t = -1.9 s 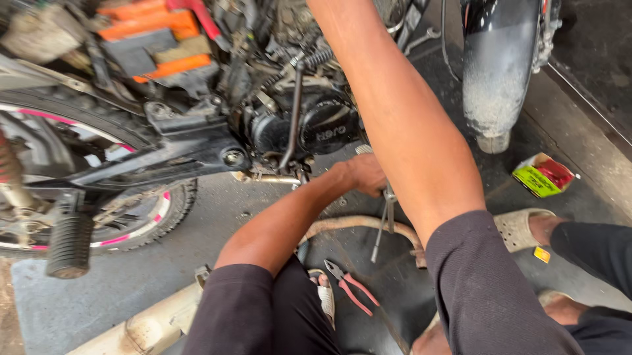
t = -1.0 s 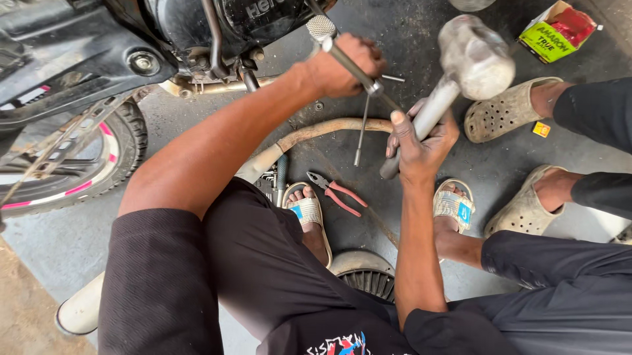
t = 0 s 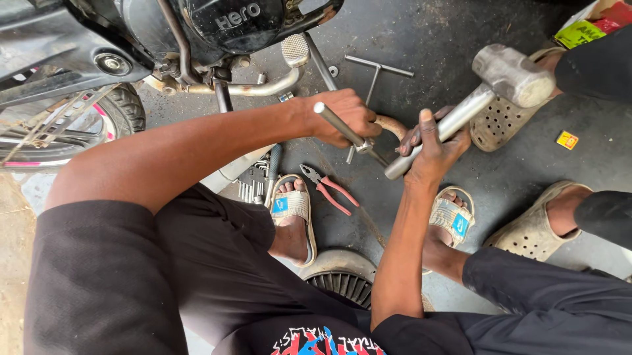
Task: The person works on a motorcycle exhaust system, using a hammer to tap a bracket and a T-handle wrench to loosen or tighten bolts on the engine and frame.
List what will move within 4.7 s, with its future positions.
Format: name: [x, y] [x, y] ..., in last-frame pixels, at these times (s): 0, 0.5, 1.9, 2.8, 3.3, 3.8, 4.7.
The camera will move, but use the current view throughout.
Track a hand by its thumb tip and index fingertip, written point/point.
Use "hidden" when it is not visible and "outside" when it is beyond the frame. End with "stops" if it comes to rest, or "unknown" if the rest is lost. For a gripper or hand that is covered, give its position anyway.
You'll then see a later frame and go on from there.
steel sledge hammer: [484, 95] [467, 90] [394, 194] [352, 159] [358, 170] [380, 153] [372, 164]
large T-handle socket wrench: [354, 133] [347, 119] [345, 103] [336, 107] [338, 115] [338, 110] [337, 116]
left hand: [359, 139]/[362, 129] [352, 123]/[353, 113] [346, 111]/[354, 101] [338, 112]/[343, 103] [343, 118]/[342, 109] [341, 112]/[343, 104] [338, 119]/[357, 106]
right hand: [424, 110]/[437, 117] [406, 112]/[422, 115] [356, 158]/[349, 163] [313, 145]/[319, 158] [323, 149]/[324, 162] [336, 133]/[356, 115] [336, 148]/[338, 153]

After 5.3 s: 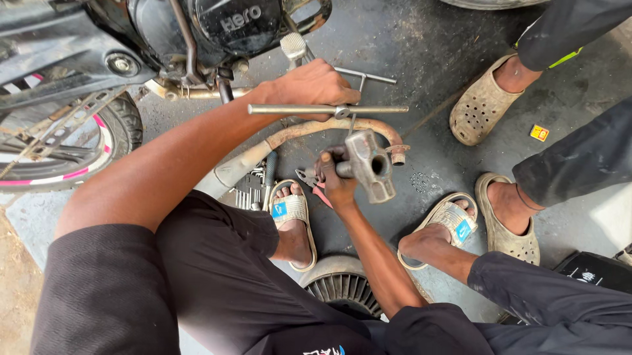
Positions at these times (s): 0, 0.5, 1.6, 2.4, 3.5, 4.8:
steel sledge hammer: [360, 168] [352, 156] [357, 165] [351, 156] [350, 155] [372, 155]
left hand: [328, 103]/[333, 99] [340, 118]/[347, 105] [333, 104]/[335, 101] [336, 110]/[337, 102] [334, 111]/[342, 102] [344, 109]/[349, 102]
right hand: [321, 155]/[323, 155] [321, 154]/[322, 162] [323, 155]/[326, 159] [320, 152]/[325, 156] [317, 152]/[322, 160] [340, 144]/[342, 154]

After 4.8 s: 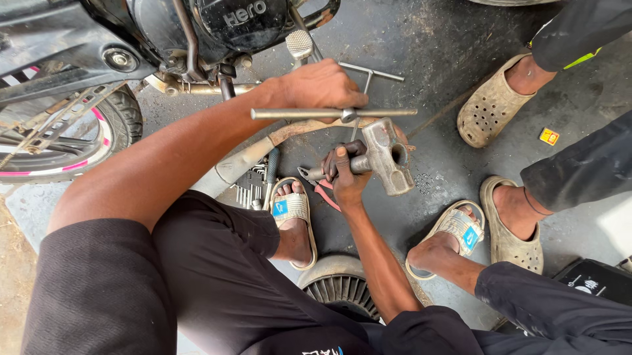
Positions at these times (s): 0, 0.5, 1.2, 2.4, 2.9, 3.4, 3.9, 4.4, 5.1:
steel sledge hammer: [373, 160] [370, 147] [360, 146] [359, 152] [363, 149] [364, 142] [363, 142] [362, 143] [354, 146]
left hand: [346, 110]/[351, 103] [347, 106]/[351, 98] [336, 116]/[343, 104] [339, 112]/[341, 106] [342, 111]/[344, 104] [334, 106]/[344, 100] [332, 104]/[344, 100] [333, 104]/[345, 100] [340, 100]/[337, 97]
right hand: [341, 148]/[342, 157] [336, 140]/[340, 152] [328, 138]/[331, 145] [325, 140]/[329, 151] [329, 138]/[331, 148] [327, 137]/[333, 140] [326, 136]/[330, 140] [325, 136]/[329, 140] [326, 140]/[326, 155]

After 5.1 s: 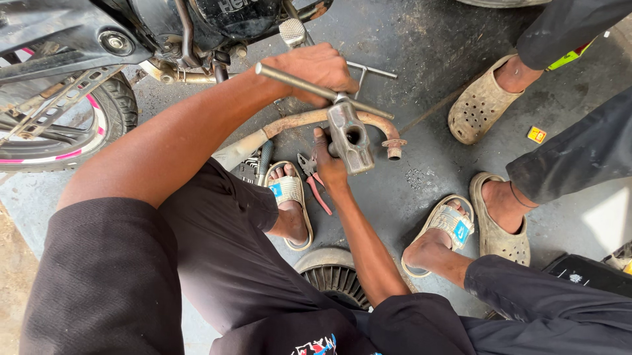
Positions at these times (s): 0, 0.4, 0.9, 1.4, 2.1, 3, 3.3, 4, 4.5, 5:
steel sledge hammer: [347, 139] [354, 170] [362, 177] [356, 133] [348, 133] [352, 137] stops
right hand: [320, 132]/[320, 147] [321, 141]/[319, 154] [323, 148]/[323, 153] [322, 131]/[325, 141] [315, 129]/[318, 141] stops

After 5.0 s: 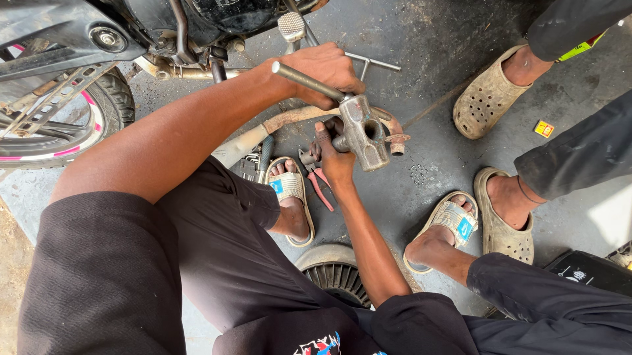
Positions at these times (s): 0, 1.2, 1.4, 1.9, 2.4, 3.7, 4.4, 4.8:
steel sledge hammer: [357, 136] [345, 140] [497, 256] [354, 146] [494, 244] [461, 226] [386, 129] [377, 121]
large T-handle socket wrench: [337, 93] [329, 94] [328, 94] [326, 100] [341, 98] [345, 82] [359, 63] [356, 69]
left hand: [335, 97]/[338, 90] [325, 94]/[329, 87] [328, 90]/[323, 85] [318, 98]/[324, 91] [340, 91]/[334, 88] [350, 81]/[339, 77] [362, 65]/[352, 60] [358, 72]/[357, 65]
right hand: [318, 126]/[322, 132] [319, 140]/[324, 145] [363, 202]/[362, 172] [323, 149]/[326, 167] [465, 207]/[448, 204] [397, 196]/[388, 198] [342, 125]/[347, 143] [336, 119]/[340, 137]

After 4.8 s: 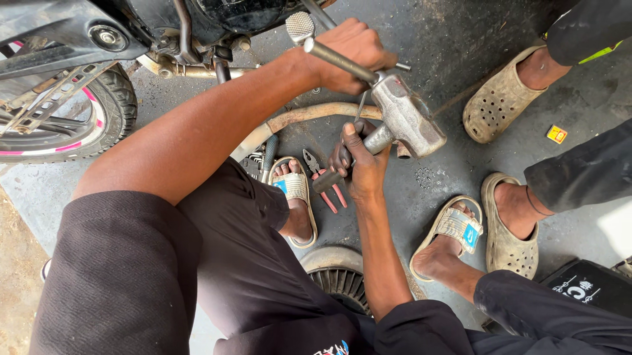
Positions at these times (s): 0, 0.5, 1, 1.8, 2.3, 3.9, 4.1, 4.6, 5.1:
steel sledge hammer: [389, 128] [385, 122] [382, 103] [374, 109] [365, 138] [405, 136] [537, 264] [493, 177] [327, 148]
large T-handle socket wrench: [367, 71] [358, 61] [370, 43] [371, 42] [367, 68] [362, 82] [358, 89] [355, 89] [358, 100]
left hand: [370, 74]/[369, 67] [364, 79]/[383, 64] [372, 72]/[390, 59] [371, 58]/[375, 49] [366, 85]/[374, 76] [366, 91]/[363, 82] [368, 94]/[357, 84] [350, 92]/[352, 82] [369, 104]/[369, 92]
right hand: [347, 125]/[350, 143] [345, 115]/[347, 124] [346, 96]/[350, 112] [341, 110]/[348, 121] [332, 132]/[336, 145] [371, 145]/[366, 155] [393, 224]/[388, 208] [423, 184]/[431, 168] [303, 169]/[309, 176]

